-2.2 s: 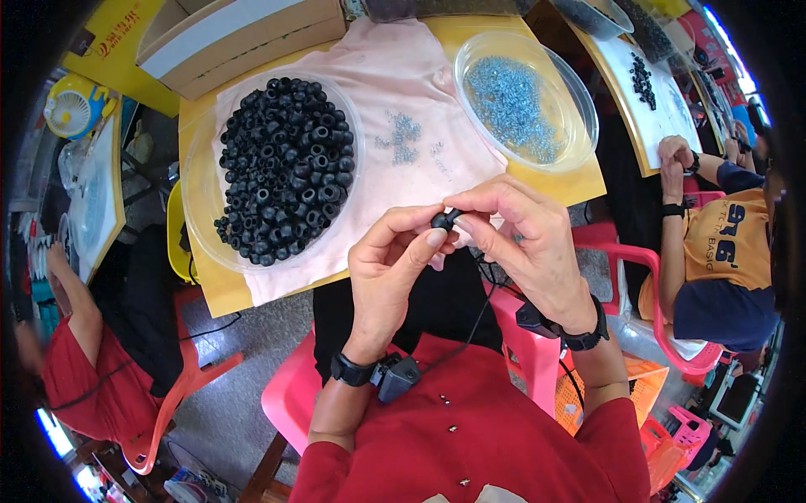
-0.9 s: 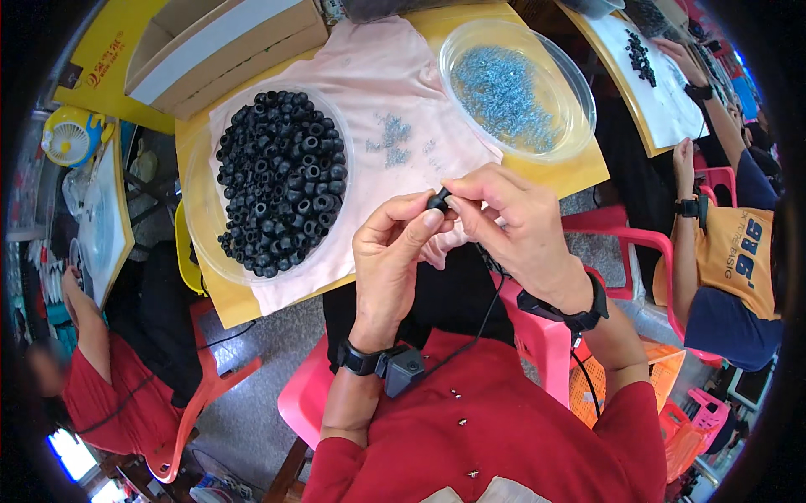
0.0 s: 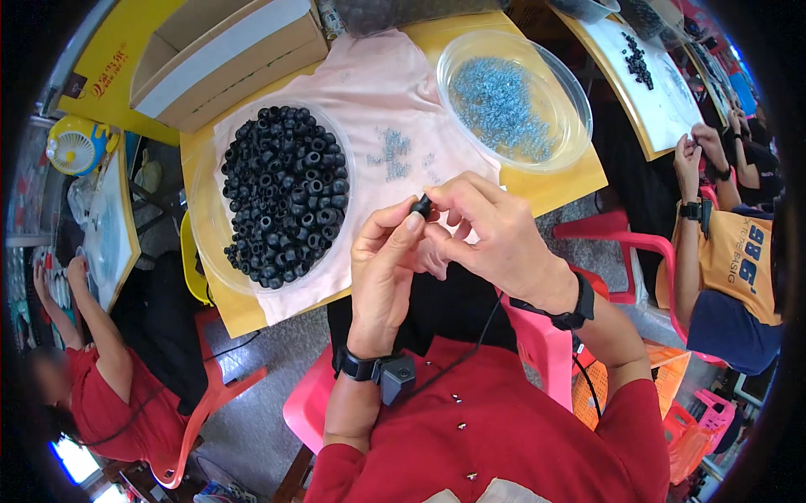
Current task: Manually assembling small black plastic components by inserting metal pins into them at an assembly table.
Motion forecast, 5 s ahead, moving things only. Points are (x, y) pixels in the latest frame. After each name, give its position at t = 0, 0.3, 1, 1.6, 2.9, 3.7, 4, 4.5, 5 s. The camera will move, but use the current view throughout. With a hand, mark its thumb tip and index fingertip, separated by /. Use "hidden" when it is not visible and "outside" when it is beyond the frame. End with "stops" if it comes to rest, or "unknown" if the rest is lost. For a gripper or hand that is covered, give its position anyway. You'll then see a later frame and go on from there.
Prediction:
round black plastic housing: (419, 210) (423, 209) (445, 222) hidden hidden hidden hidden hidden hidden
left hand: (411, 221)/(418, 203) (413, 216)/(418, 202) (432, 221)/(442, 212) (426, 229)/(448, 244) (428, 232)/(456, 243) (428, 221)/(428, 201) (426, 220)/(424, 209) (417, 218)/(413, 209) (437, 250)/(438, 233)
right hand: (436, 228)/(444, 207) (437, 227)/(442, 208) (448, 238)/(443, 199) (438, 251)/(454, 229) (387, 161)/(390, 149) (444, 207)/(442, 209) (443, 211)/(443, 208) (451, 209)/(450, 189) (451, 232)/(452, 223)

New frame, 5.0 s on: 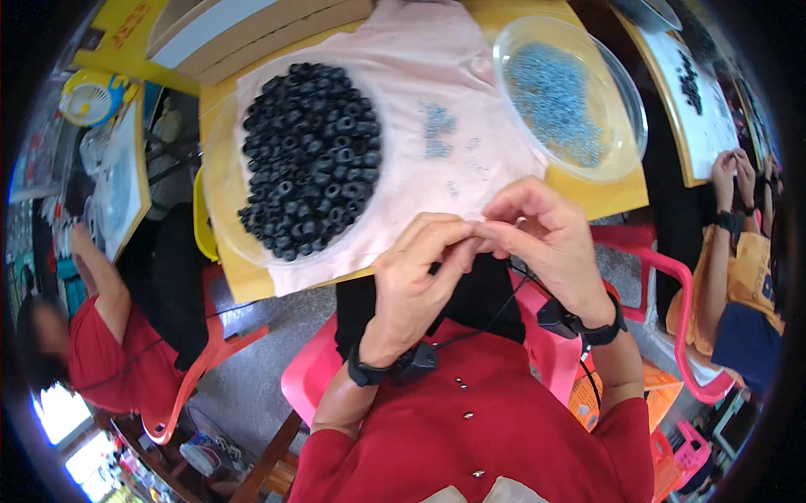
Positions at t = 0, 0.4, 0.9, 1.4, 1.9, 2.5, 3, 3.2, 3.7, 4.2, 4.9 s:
round black plastic housing: hidden hidden (348, 158) (339, 200) (405, 260) (393, 259) (337, 254) (343, 272) (352, 273) (406, 280) (428, 278)
small metal spring: (478, 208) (474, 222) (473, 219) (468, 238) (436, 270) (388, 270) (356, 270) (345, 270) (354, 271) (408, 279) (430, 277)
left hand: (468, 243)/(473, 225) (459, 236)/(463, 218) (348, 174)/(348, 145) (332, 218)/(326, 186) (392, 269)/(379, 230) (383, 274)/(373, 247) (329, 263)/(318, 247) (331, 283)/(325, 260) (341, 285)/(336, 263) (395, 291)/(385, 266) (417, 285)/(405, 263)
right hand: (487, 228)/(489, 218) (487, 226)/(478, 210) (490, 220)/(489, 212) (481, 242)/(483, 232) (453, 278)/(457, 267) (415, 278)/(411, 262) (353, 259)/(333, 240) (321, 177)/(329, 166) (315, 167)/(313, 160) (487, 212)/(490, 200) (498, 206)/(497, 192)

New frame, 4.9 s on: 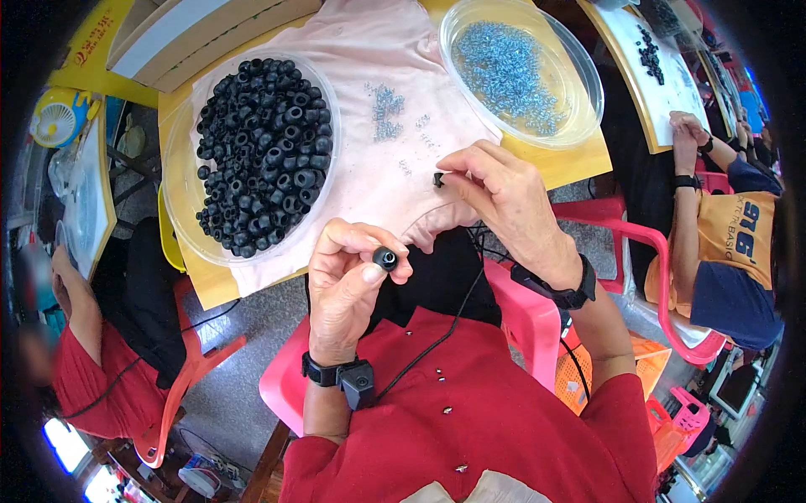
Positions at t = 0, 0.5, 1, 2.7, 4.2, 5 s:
round black plastic housing: (385, 259) (386, 254) (379, 242) (389, 307) (408, 242) (406, 198)
small black plastic plunger: (438, 180) (425, 183) hidden (439, 163) (438, 185) (443, 209)
small metal spring: (388, 258) (387, 252) (380, 240) (392, 305) (411, 241) (409, 198)
left hand: (375, 267)/(361, 247) (376, 262)/(374, 234) (371, 251)/(372, 222) (383, 313)/(388, 297) (397, 248)/(407, 235) (397, 202)/(403, 189)
right hand: (454, 182)/(452, 168) (438, 196)/(442, 184) (432, 205)/(436, 190) (443, 176)/(451, 165) (447, 193)/(447, 181) (453, 215)/(450, 201)

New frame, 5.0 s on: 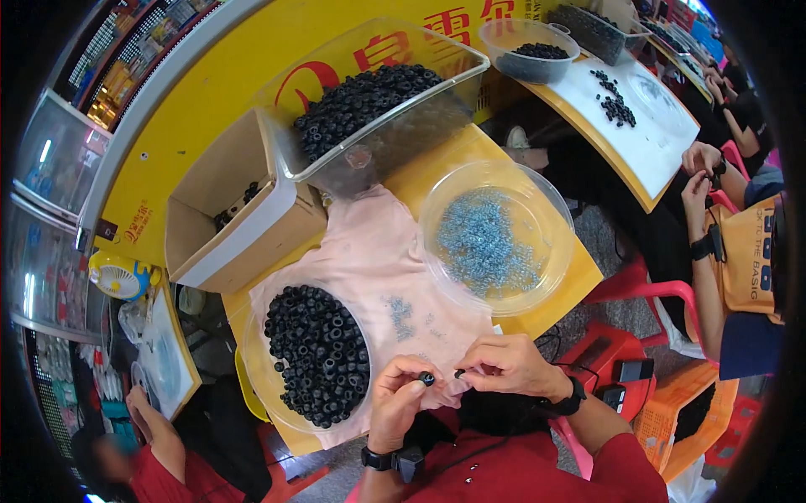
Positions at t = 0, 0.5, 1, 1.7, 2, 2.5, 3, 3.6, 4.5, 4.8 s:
round black plastic housing: (427, 379) (437, 371) (432, 369) (426, 366) (427, 368) (422, 365) (400, 384) (411, 379) stops
small black plastic plunger: (460, 373) (452, 372) (428, 289) (455, 245) (477, 238) (456, 305) (433, 372) (411, 377) stops
left hand: (421, 383)/(424, 371) (428, 375)/(433, 364) (425, 374)/(431, 362) (419, 372)/(423, 361) (420, 374)/(425, 363) (416, 370)/(419, 359) (392, 395)/(395, 370) (408, 389)/(406, 370) stops
right hand: (469, 375)/(463, 367) (457, 377)/(452, 367) (435, 297)/(436, 284) (462, 249)/(464, 244) (483, 248)/(484, 235) (472, 130)/(472, 130) (448, 379)/(445, 365) (424, 380)/(414, 369) (423, 382)/(418, 373) (424, 383)/(421, 373)

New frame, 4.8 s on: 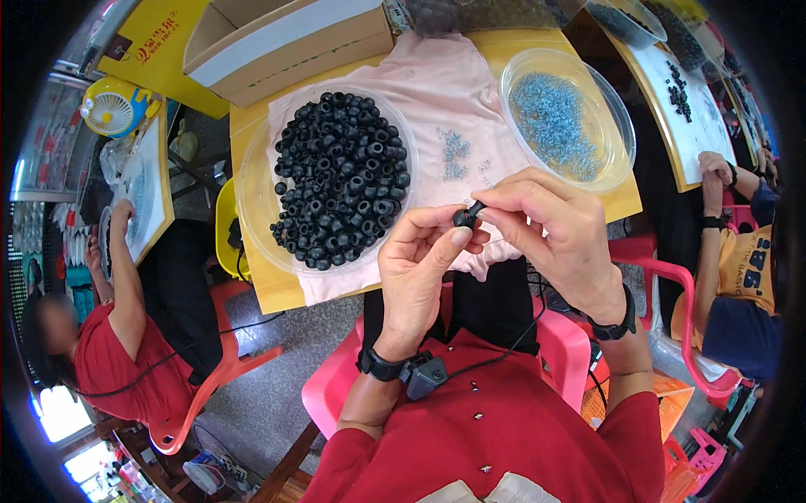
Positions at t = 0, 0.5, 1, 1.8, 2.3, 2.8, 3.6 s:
left hand: (460, 232)/(457, 210) (462, 231)/(465, 207) (464, 228)/(469, 213) (459, 221)/(466, 211) (461, 217)/(469, 210) (460, 229)/(472, 216) (477, 267)/(492, 277)
right hand: (489, 217)/(492, 201) (491, 218)/(493, 205) (491, 217)/(500, 210) (485, 228)/(487, 204) (480, 229)/(482, 210) (482, 249)/(487, 219) (480, 280)/(497, 261)

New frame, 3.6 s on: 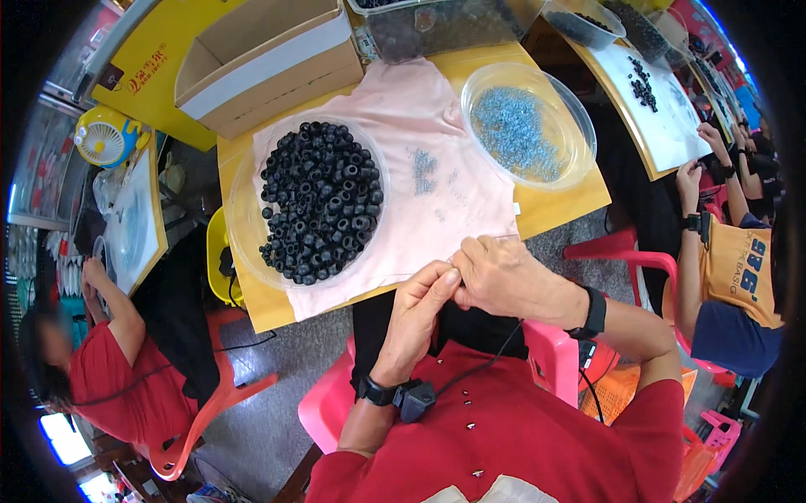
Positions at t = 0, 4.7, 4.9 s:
left hand: (450, 273)/(467, 282) (219, 456)/(156, 406) (305, 257)/(302, 242)
right hand: (457, 287)/(471, 268) (448, 224)/(455, 213) (442, 224)/(451, 211)

